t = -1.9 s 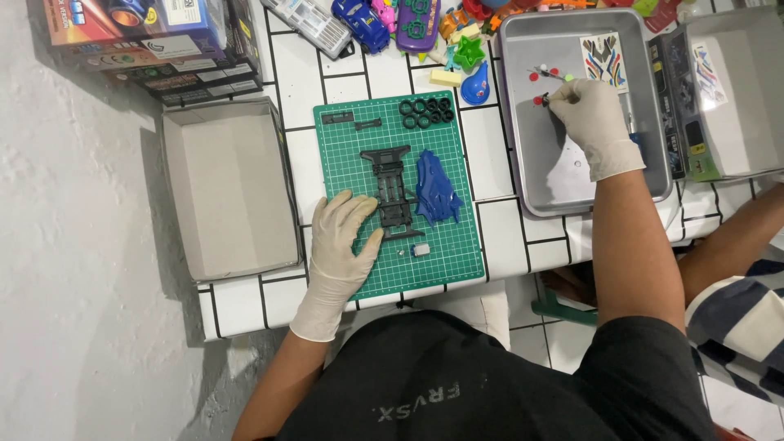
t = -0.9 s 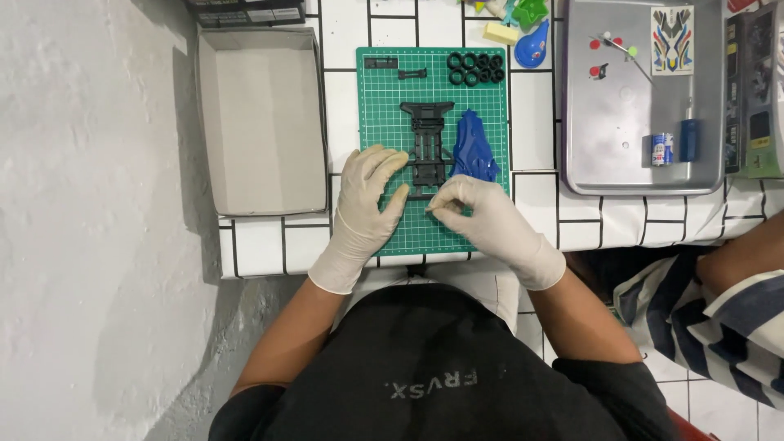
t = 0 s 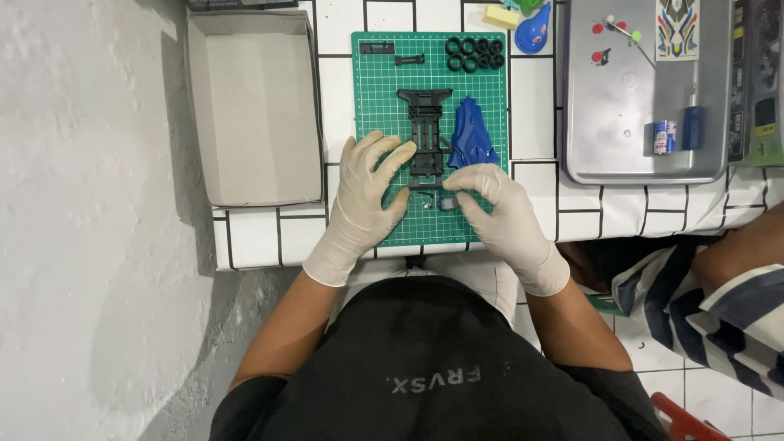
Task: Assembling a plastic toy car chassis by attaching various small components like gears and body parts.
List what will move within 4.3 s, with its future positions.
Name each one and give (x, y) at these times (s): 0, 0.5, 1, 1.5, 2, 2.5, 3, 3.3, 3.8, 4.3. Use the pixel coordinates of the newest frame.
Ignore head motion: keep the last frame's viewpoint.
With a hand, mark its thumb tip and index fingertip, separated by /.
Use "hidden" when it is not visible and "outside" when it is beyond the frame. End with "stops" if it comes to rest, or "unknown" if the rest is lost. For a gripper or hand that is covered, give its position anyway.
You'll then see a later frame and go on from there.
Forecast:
right hand: (461, 194)/(446, 186) (536, 264)/(544, 265) (700, 137)/(690, 72) (623, 40)/(622, 32) (674, 57)/(666, 69) (634, 40)/(636, 30) (629, 30)/(635, 25) (612, 25)/(606, 19) (613, 22)/(612, 22) (478, 201)/(470, 192)

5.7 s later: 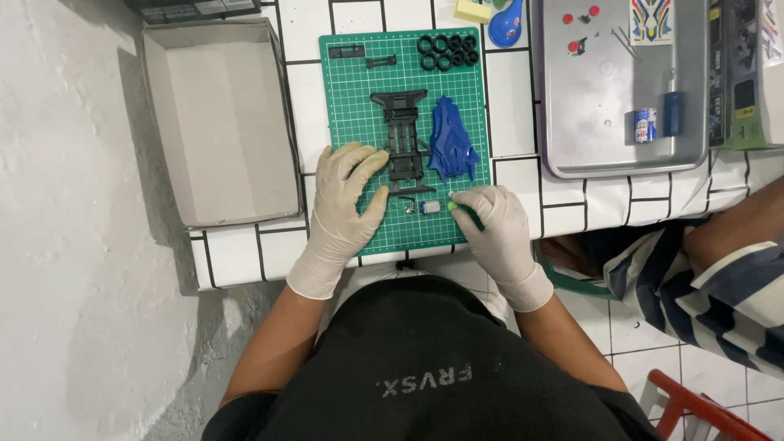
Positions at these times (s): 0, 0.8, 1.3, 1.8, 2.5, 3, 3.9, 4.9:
pair of thin metal axles: (625, 42) (625, 42) (625, 42) (624, 38) (625, 46) (626, 49) hidden (383, 216)
left hand: (387, 187)/(386, 157) (382, 184)/(384, 158) (381, 181)/(384, 155) (380, 181)/(383, 155) (382, 185)/(385, 159) (380, 186)/(383, 159) (440, 192)/(434, 162) (398, 193)/(398, 186)
right hand: (454, 207)/(455, 198) (625, 52)/(631, 53) (623, 64)/(629, 56) (635, 64)/(638, 58) (641, 62)/(640, 80) (629, 75)/(629, 77) (452, 190)/(452, 192) (402, 226)/(403, 200)

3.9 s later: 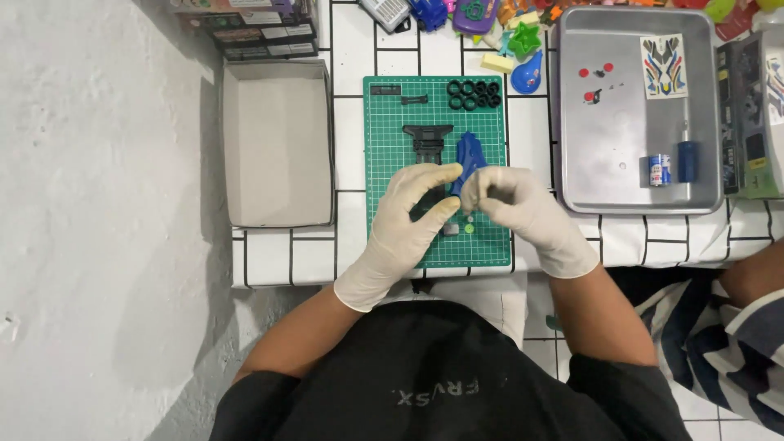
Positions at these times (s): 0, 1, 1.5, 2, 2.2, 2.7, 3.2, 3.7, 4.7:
pair of thin metal axles: hidden (416, 202) (395, 197) hidden hidden hidden (389, 196) (391, 198) (383, 192)
thin metal shaft: hidden (426, 215) hidden hidden hidden hidden (522, 187) (523, 184) (534, 184)
left hand: (460, 202)/(456, 177) (422, 202)/(422, 196) (405, 191)/(403, 191) (393, 186)/(389, 195) (388, 185)/(382, 184) (388, 183)/(375, 159) (390, 208)/(378, 171) (399, 206)/(387, 173) (390, 200)/(386, 186)
right hand: (471, 205)/(471, 206) (423, 235)/(425, 210) (440, 220)/(443, 198) (486, 206)/(485, 190) (494, 207)/(493, 193) (508, 204)/(508, 190) (534, 195)/(537, 184) (532, 188)/(535, 178) (611, 157)/(610, 138)

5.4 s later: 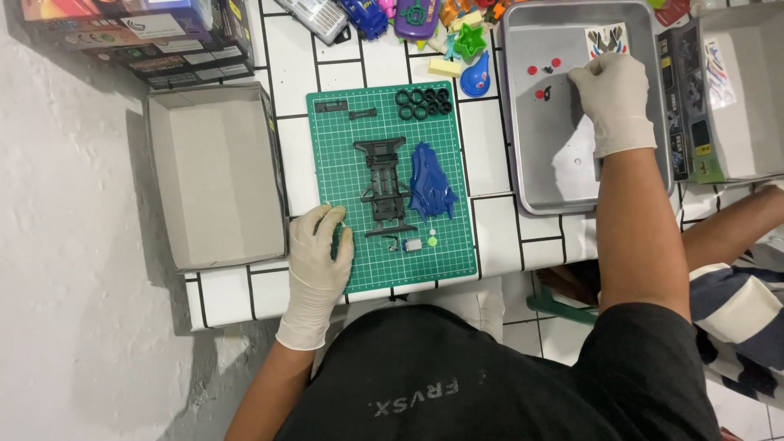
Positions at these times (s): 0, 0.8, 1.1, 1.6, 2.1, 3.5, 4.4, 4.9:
right hand: (577, 72)/(587, 89) (587, 87)/(585, 91) (568, 89)/(580, 92) (452, 132)/(457, 136) (354, 183)/(358, 184) (557, 102)/(547, 90) (563, 80)/(549, 71) (556, 68)/(546, 75)

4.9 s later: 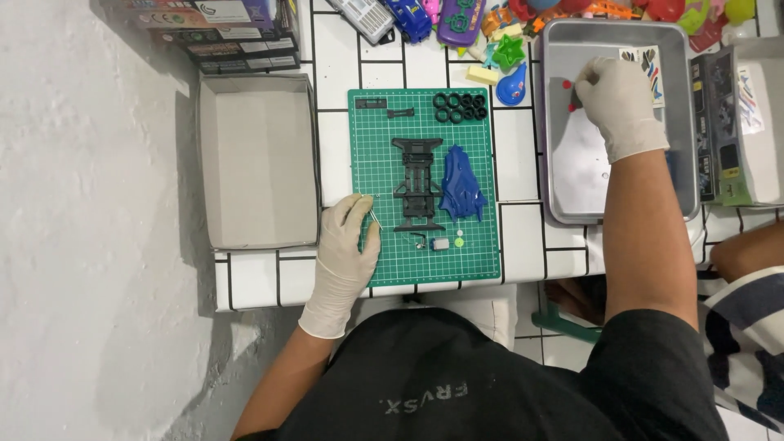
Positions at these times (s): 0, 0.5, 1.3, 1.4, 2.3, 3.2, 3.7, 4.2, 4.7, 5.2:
small red roller: (591, 81) (591, 81) (591, 81) (591, 81) (591, 81) (591, 81) (594, 80) (591, 74) (588, 68) (620, 74)
small red roller: (567, 85) (567, 85) (567, 85) (567, 85) (567, 85) (567, 85) (567, 85) (562, 89) (592, 83) (592, 83)
right hand: (590, 86)/(579, 92) (415, 126)/(411, 125) (451, 112)/(433, 102) (483, 91)/(464, 80) (431, 108)/(432, 110) (573, 117)/(571, 114) (599, 82)/(591, 81) (575, 93)/(561, 93) (592, 79)/(582, 73) (620, 86)/(615, 84)

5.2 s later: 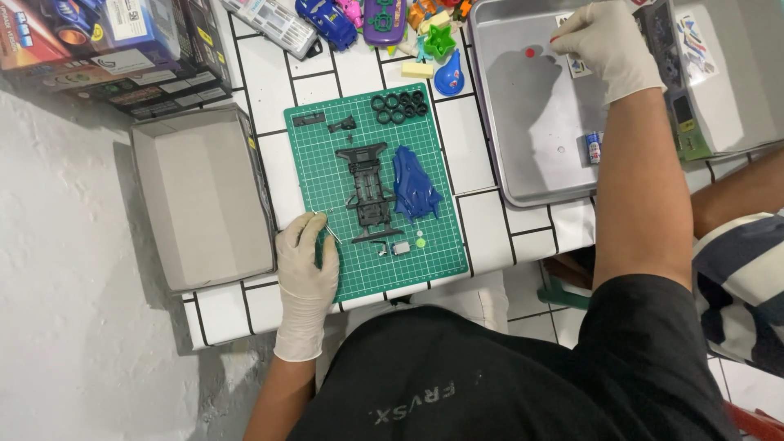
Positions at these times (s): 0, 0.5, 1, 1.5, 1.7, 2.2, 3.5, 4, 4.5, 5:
small red roller: (554, 39) hidden hidden hidden hidden (316, 186) (330, 176) stops
small red roller: (529, 53) (529, 57) (525, 60) (446, 108) (411, 129) (317, 186) (321, 180) stops
right hand: (558, 51)/(553, 50) (544, 59)/(530, 60) (534, 59)/(525, 58) (342, 164)/(329, 163) (321, 183)/(316, 184) (318, 180)/(311, 182) (342, 178)/(336, 169) (584, 143)/(588, 138) (568, 111)/(592, 70) (558, 93)/(577, 75)

